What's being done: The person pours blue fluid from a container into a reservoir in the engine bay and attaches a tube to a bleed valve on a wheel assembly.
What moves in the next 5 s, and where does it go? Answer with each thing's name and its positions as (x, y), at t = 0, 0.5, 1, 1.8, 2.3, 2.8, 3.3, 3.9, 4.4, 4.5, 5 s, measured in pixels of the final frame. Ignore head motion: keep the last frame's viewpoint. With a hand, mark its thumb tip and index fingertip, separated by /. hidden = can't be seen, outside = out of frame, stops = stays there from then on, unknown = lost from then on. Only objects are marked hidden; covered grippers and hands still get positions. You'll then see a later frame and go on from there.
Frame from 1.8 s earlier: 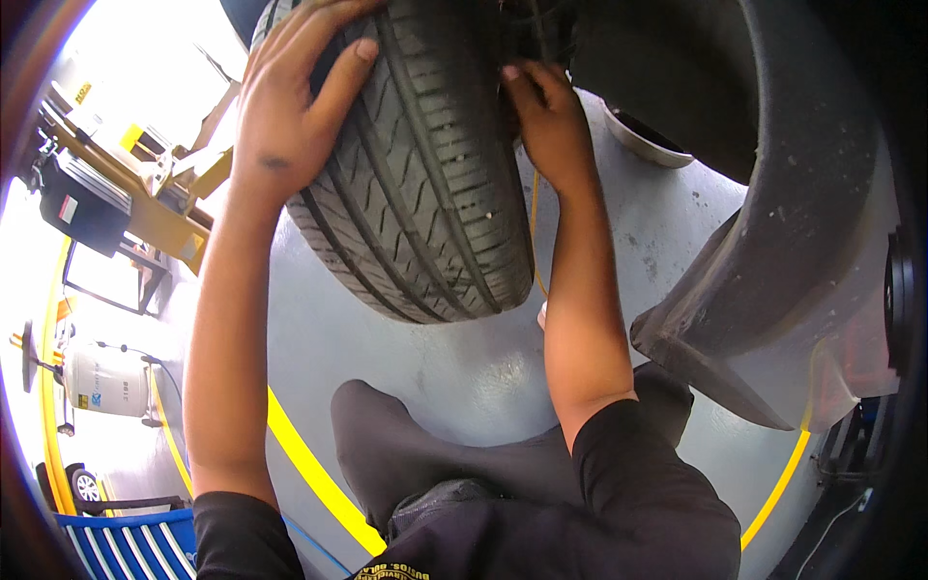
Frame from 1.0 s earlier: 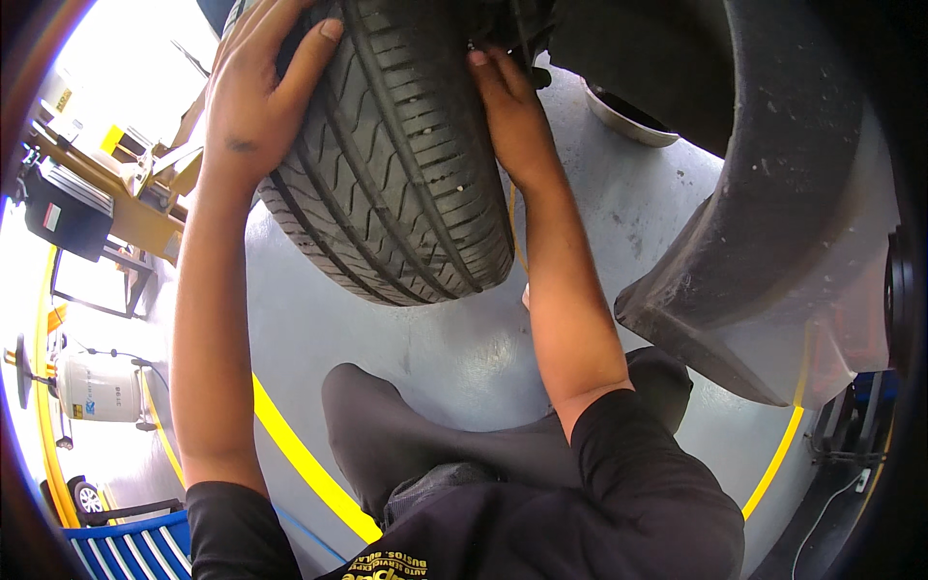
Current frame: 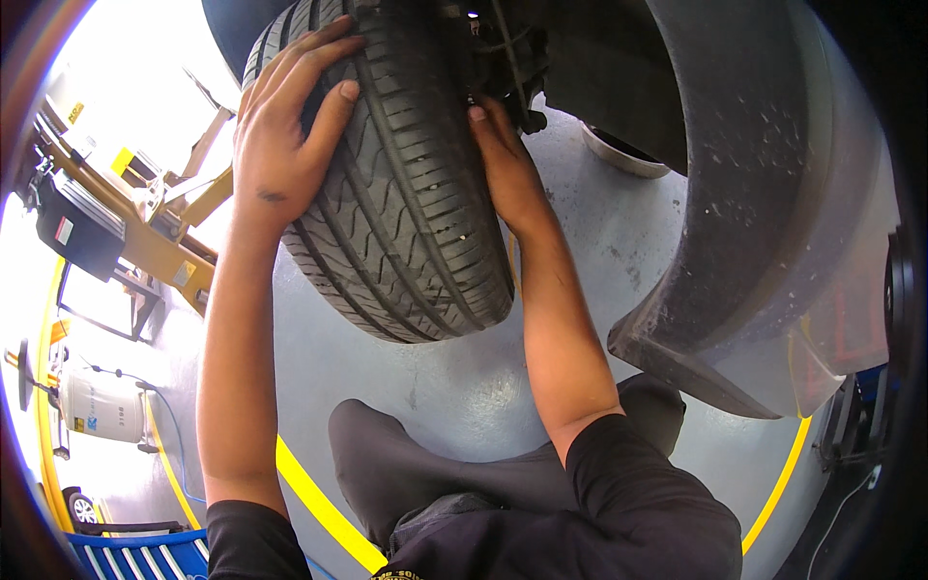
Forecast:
translucent yellowish bleed tube: (512, 249) (511, 250) (510, 169) (513, 255) (514, 241) (514, 223) (518, 247) (515, 246) stops
left hand: (349, 85)/(355, 43) (349, 84)/(356, 40) (345, 83)/(351, 43) (348, 86)/(352, 45) (346, 81)/(349, 42) (357, 58)/(351, 26) (356, 63)/(352, 30) (360, 61)/(356, 20) (367, 63)/(362, 20) (368, 62)/(364, 21) (361, 63)/(356, 20)
right hand: (476, 109)/(474, 97) (471, 117)/(474, 114) (491, 201)/(487, 194) (479, 148)/(479, 132) (465, 111)/(468, 99) (502, 142)/(504, 127) (474, 102)/(469, 93) (470, 99)/(468, 95) (470, 99)/(469, 91) stops

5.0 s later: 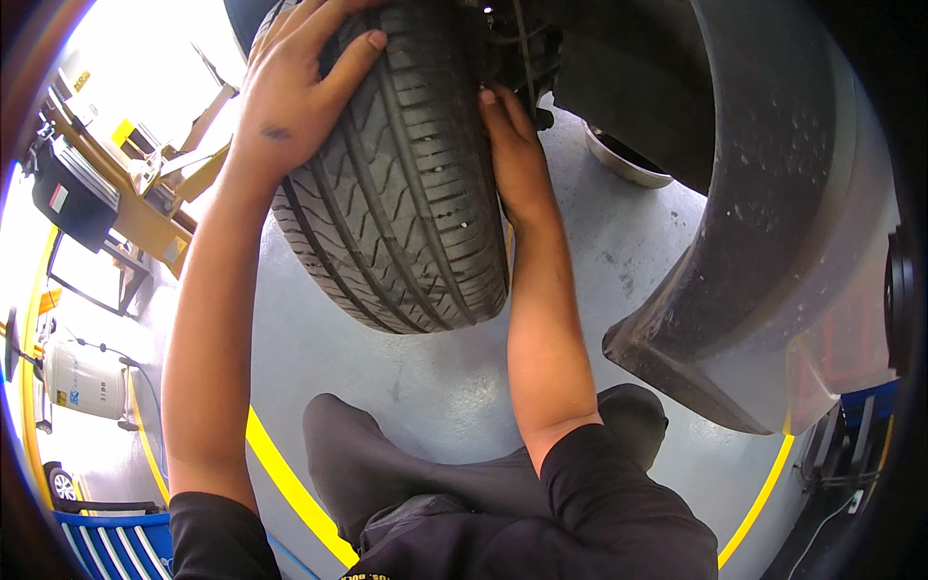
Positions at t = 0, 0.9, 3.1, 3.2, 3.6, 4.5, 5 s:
translucent yellowish bleed tube: (509, 244) (511, 236) (516, 221) (516, 223) (514, 221) (519, 222) (516, 278)
left hand: (377, 37)/outside (380, 34)/outside (387, 51)/(388, 0) (387, 50)/outside (394, 57)/(392, 2) (386, 59)/(376, 3) (388, 106)/(399, 63)
right hand: (488, 92)/(485, 84) (495, 90)/(485, 84) (488, 99)/(487, 92) (484, 97)/(484, 89) (499, 136)/(504, 120) (518, 129)/(515, 125) (505, 141)/(503, 137)

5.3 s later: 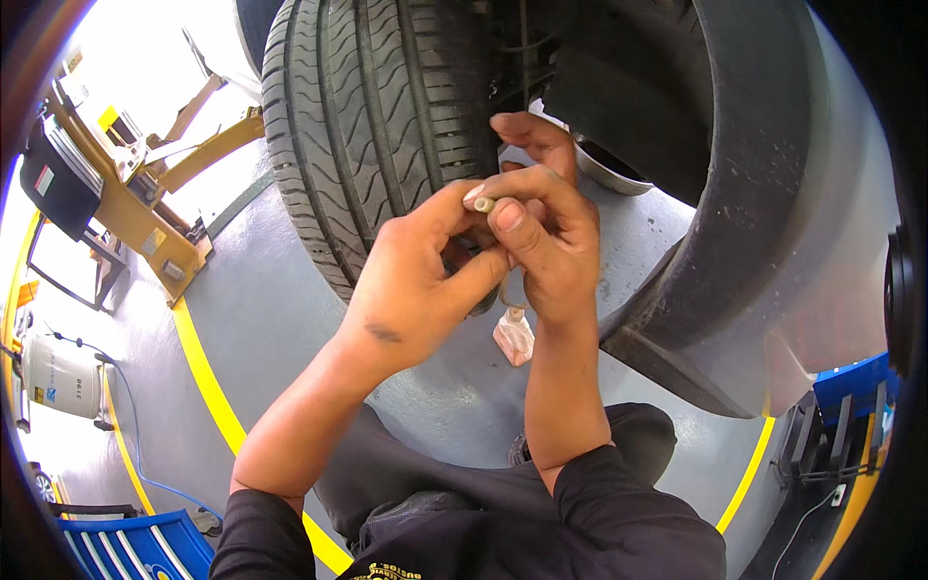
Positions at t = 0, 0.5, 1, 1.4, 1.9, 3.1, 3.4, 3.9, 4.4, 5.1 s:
translucent yellowish bleed tube: (493, 239) (475, 245) (479, 219) (482, 219) (473, 270) (450, 267) (454, 263) (448, 269) (450, 276) (458, 276)
small metal wrench: hidden hidden hidden hidden hidden (551, 344) (490, 363) (483, 367) (502, 317) (559, 252)
left hand: (501, 242)/(504, 197) (491, 212)/(468, 202) (490, 233)/(468, 212) (483, 239)/(464, 219) (485, 246)/(460, 233) (447, 240)/(434, 227) (455, 229)/(439, 217) (458, 241)/(432, 231) (455, 243)/(430, 233) (464, 252)/(436, 237)
right hand: (494, 207)/(484, 191) (478, 111)/(486, 98) (487, 107)/(480, 87) (485, 92)/(476, 92) (471, 107)/(472, 89) (549, 314)/(538, 324) (484, 376)/(491, 377) (489, 373)/(489, 372) (495, 344)/(493, 346) (545, 278)/(550, 280)

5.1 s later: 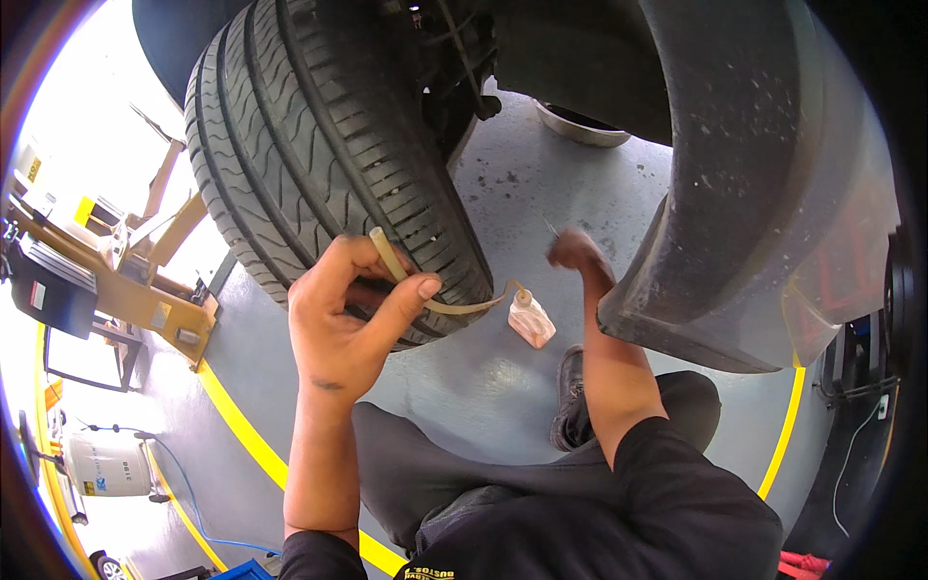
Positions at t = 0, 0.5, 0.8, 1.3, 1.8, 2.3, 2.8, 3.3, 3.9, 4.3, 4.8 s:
translucent yellowish bleed tube: (431, 304) (430, 308) (433, 309) (430, 308) (425, 313) (445, 270) (648, 511) hidden hidden hidden hidden
small clear plastic bottle: (531, 319) (531, 319) (531, 319) (531, 319) (525, 324) (536, 330) (587, 456) (749, 520) (848, 403) (870, 331) (851, 205)
small metal wrench: (551, 228) (463, 115) (462, 119) (456, 132) (540, 303) hidden hidden hidden hidden hidden hidden
left hand: (430, 280)/(398, 271) (425, 285)/(394, 276) (431, 288)/(394, 282) (429, 290)/(390, 281) (420, 283)/(394, 272) (448, 293)/(417, 279) (572, 567)/(549, 528) unknown
right hand: (544, 257)/(549, 259) (434, 136)/(438, 132) (434, 135)/(435, 135) (431, 137)/(430, 134) (540, 299)/(543, 301) (542, 332)/(550, 320) (607, 469)/(607, 439) (799, 535)/(807, 511) (881, 394)/(880, 389) unknown

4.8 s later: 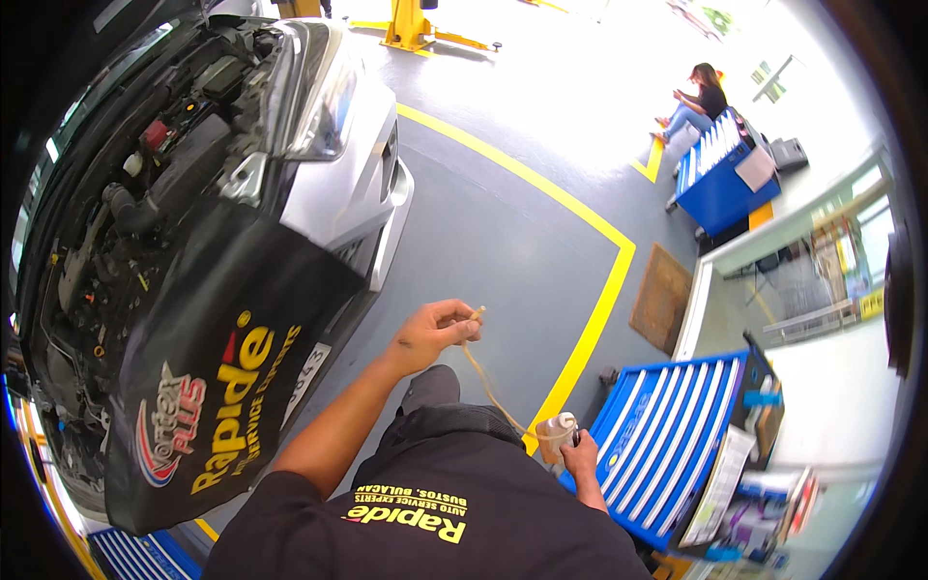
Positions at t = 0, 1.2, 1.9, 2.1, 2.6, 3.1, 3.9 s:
translucent yellowish bleed tube: (490, 391) (481, 63) (423, 34) (420, 29) stops
small clear plastic bottle: (557, 436) (527, 84) (442, 44) (431, 41) (412, 32) stops
left hand: (475, 326)/(479, 326) (442, 54)/(442, 58) (397, 36)/(397, 39) (395, 32)/(394, 35) (406, 31)/(405, 35) stops
right hand: (565, 445)/(575, 441) (534, 95)/(535, 91) (447, 56)/(445, 55) (433, 53)/(432, 52) (413, 47)/(412, 45) stops

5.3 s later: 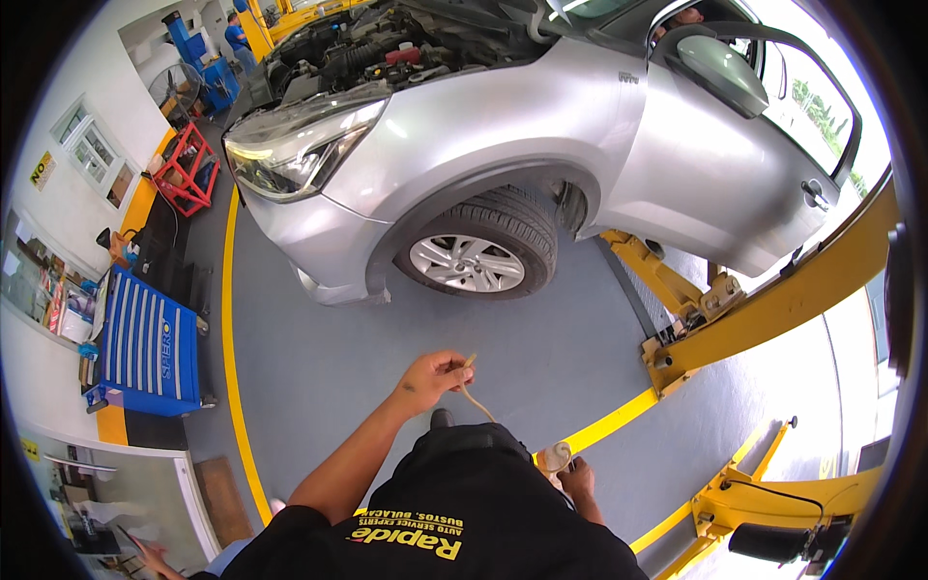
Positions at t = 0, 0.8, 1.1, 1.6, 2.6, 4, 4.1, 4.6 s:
translucent yellowish bleed tube: (478, 405) (469, 391) (483, 400) (504, 418) (503, 435) (465, 418) (459, 412) (412, 360)
small clear plastic bottle: (552, 461) (556, 457) (558, 466) (556, 476) (555, 471) (541, 446) (537, 439) (478, 377)
left hand: (468, 373)/(472, 371) (462, 358)/(466, 357) (475, 357)/(477, 358) (488, 359)/(489, 360) (479, 376)/(480, 378) (439, 376)/(443, 379) (428, 374)/(432, 377) (379, 347)/(382, 350)
right hand: (560, 474)/(570, 467) (560, 469)/(573, 463) (563, 476)/(574, 472) (556, 488)/(565, 483) (557, 482)/(565, 477) (547, 450)/(556, 446) (543, 442)/(553, 438) (487, 385)/(492, 375)

